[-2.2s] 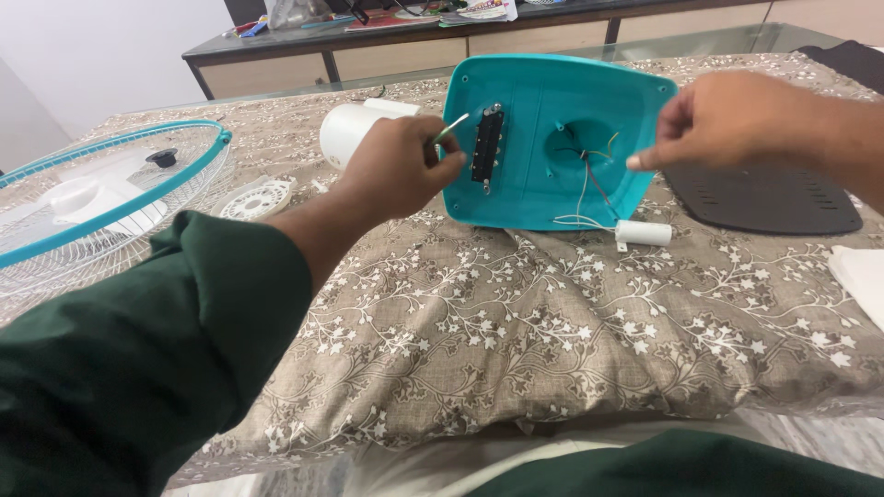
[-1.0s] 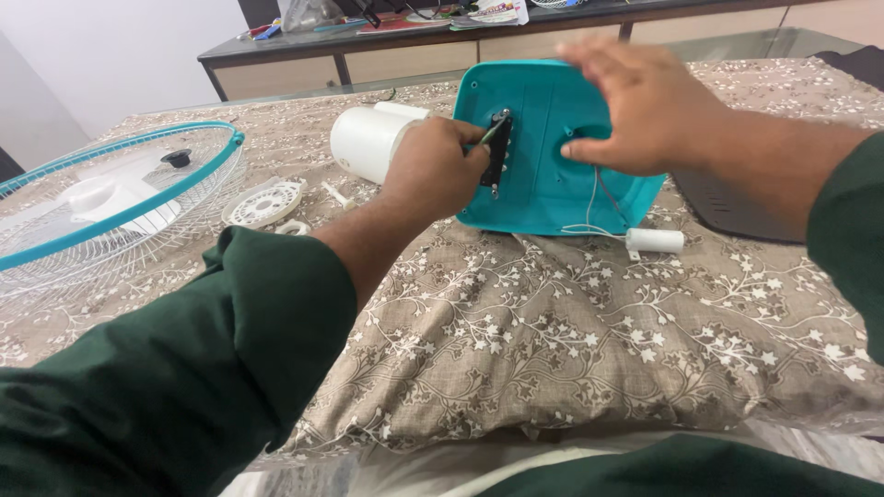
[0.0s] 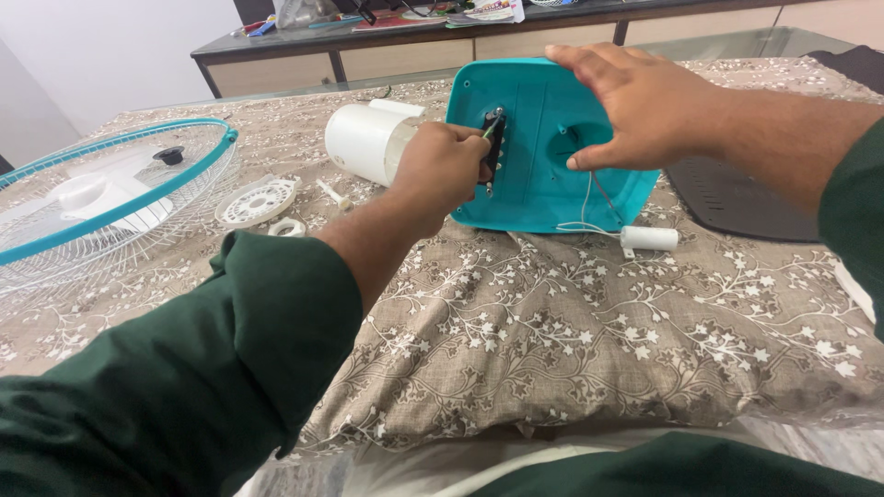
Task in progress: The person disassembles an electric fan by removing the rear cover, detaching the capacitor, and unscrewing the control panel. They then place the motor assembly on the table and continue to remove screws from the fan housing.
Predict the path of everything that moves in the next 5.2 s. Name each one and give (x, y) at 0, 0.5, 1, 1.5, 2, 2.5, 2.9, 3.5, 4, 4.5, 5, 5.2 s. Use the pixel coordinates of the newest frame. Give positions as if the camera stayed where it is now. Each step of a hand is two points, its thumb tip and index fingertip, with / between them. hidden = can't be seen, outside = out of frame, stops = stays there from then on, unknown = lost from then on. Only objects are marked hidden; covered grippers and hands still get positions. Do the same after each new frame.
green-handled screwdriver: (486, 134) (484, 128) (488, 129) (489, 127) hidden hidden hidden hidden hidden (466, 165) (472, 149) (472, 149)
left hand: (482, 143)/(495, 148) (485, 130)/(493, 151) (494, 138)/(494, 153) (495, 136)/(502, 148) (496, 122)/(510, 127) (487, 122)/(483, 141) (492, 128)/(475, 143) (489, 123)/(472, 142) (488, 120)/(478, 146) (486, 115)/(492, 136) (498, 118)/(490, 131) (494, 126)/(487, 137)

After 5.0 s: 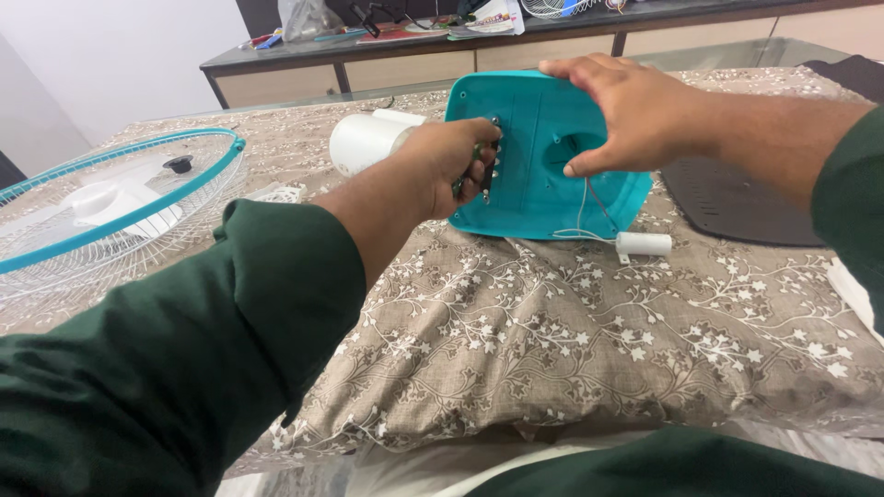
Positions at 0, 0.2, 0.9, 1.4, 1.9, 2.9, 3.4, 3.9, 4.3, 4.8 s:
green-handled screwdriver: (471, 160) (471, 160) (473, 158) hidden hidden (474, 184) (486, 173) (488, 176) (545, 194) (602, 195)
left hand: (496, 131)/(488, 143) (492, 138)/(485, 148) (479, 128)/(489, 146) (487, 134)/(504, 162) (480, 139)/(495, 161) (486, 125)/(493, 141) (484, 124)/(497, 132) (497, 139)/(501, 148) (539, 177)/(548, 179) (454, 179)/(419, 152)
right hand: (575, 173)/(550, 64) (574, 172)/(551, 64) (574, 174)/(549, 63) (572, 177)/(543, 63) (575, 177)/(545, 65) (571, 174)/(544, 64) (568, 181)/(555, 57) (627, 159)/(692, 103) (551, 204)/(570, 196) (595, 181)/(583, 194)

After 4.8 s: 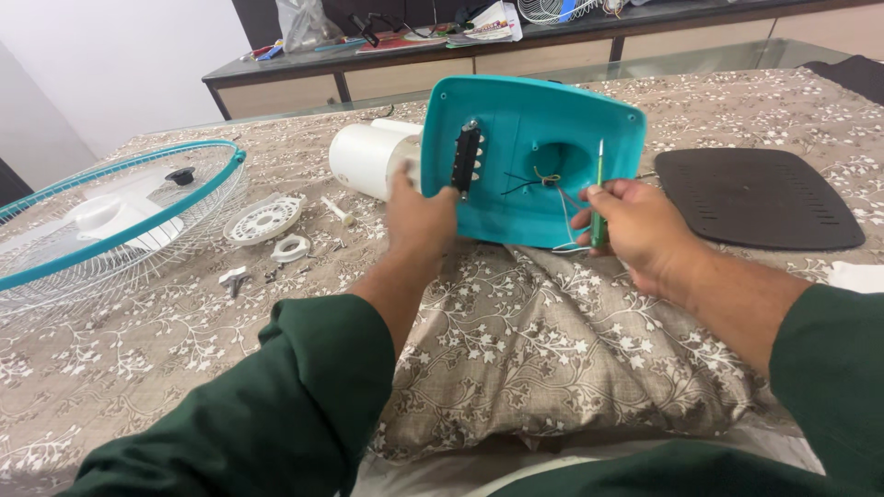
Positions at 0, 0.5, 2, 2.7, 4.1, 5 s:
green-handled screwdriver: (598, 202) (541, 205) (543, 161) (525, 171) (515, 170) (514, 162)
teal fan base housing: (533, 163) (565, 164) stops
left hand: (452, 187)/(418, 160) (481, 210)/(451, 166) (505, 169)/(467, 109) (504, 172)/(469, 111) (516, 211)/(467, 98) (516, 200)/(465, 97)
right hand: (592, 188)/(580, 200) (547, 192)/(532, 212) (535, 149)/(535, 162) (526, 152)/(507, 153) (516, 115)/(517, 146) (519, 142)/(502, 152)

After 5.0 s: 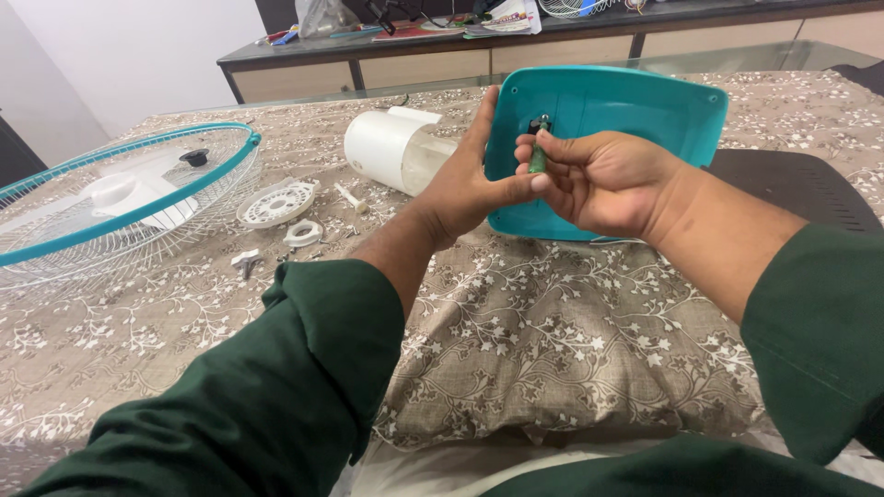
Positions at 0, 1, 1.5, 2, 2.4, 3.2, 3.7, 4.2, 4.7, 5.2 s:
green-handled screwdriver: (539, 152) (555, 153) (645, 96) (649, 46) (642, 46) (632, 50) stops
left hand: (542, 189)/(492, 83) (553, 196)/(490, 87) (523, 143)/(513, 95) (550, 127)/(551, 113) (551, 125)/(549, 114) (549, 126)/(545, 116) (545, 131)/(549, 115) (552, 125)/(543, 116) (561, 122)/(539, 114) (561, 125)/(534, 119)
right hand: (545, 131)/(527, 141) (546, 107)/(547, 145) (616, 95)/(626, 118) (626, 62)/(624, 64) (620, 65)/(641, 85) (613, 66)/(640, 90) stops

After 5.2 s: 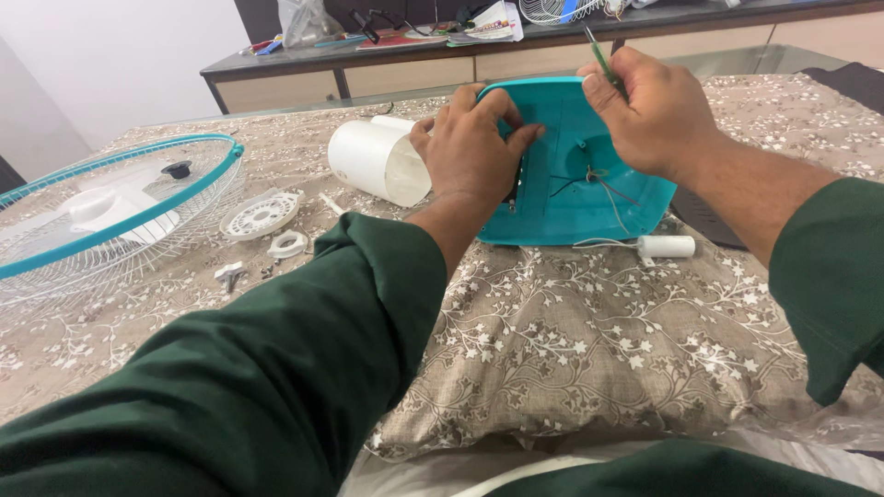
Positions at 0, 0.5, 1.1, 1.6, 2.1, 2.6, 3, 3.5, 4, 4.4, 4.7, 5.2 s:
green-handled screwdriver: (604, 65) (602, 64) (610, 65) (671, 79) (730, 93) (721, 96) (713, 97) stops
black switch panel: (517, 177) (517, 177) (517, 177) (517, 177) (515, 134) (520, 135) (517, 139) (515, 140) (514, 142) (509, 148) stops
left hand: (540, 136)/(514, 130) (536, 127)/(516, 125) (417, 185)/(404, 191) (406, 202)/(392, 194) (535, 127)/(508, 109) (531, 139)/(518, 128) (529, 141)/(514, 130) (523, 143)/(508, 127) (531, 132)/(518, 114) (528, 157)/(493, 148) (527, 150)/(494, 157) (526, 154)/(494, 158)
right hand: (586, 80)/(612, 101) (585, 80)/(614, 102) (593, 83)/(594, 80) (648, 90)/(665, 97) (679, 101)/(708, 117) (675, 119)/(703, 118) (678, 125)/(700, 120) stops

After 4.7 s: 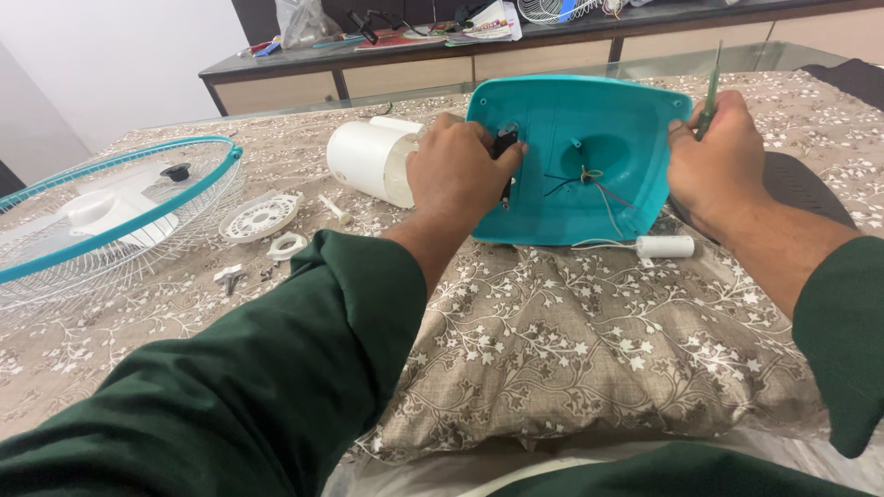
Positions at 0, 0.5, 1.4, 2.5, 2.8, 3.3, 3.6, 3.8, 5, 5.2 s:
green-handled screwdriver: (711, 95) (710, 95) (705, 98) (701, 99) (698, 87) (573, 96) (566, 98) stops
left hand: (524, 150)/(491, 157) (523, 154)/(491, 158) (520, 152)/(487, 150) (514, 147)/(483, 150) (525, 147)/(486, 145) (512, 144)/(483, 141) (507, 148)/(481, 146) (509, 147)/(482, 145) (511, 154)/(479, 156) (510, 155)/(479, 155)
right hand: (674, 125)/(696, 125) (674, 124)/(696, 124) (670, 128)/(692, 128) (666, 129)/(688, 127) (667, 109)/(694, 75) (568, 123)/(558, 69) (567, 127)/(553, 71) stops

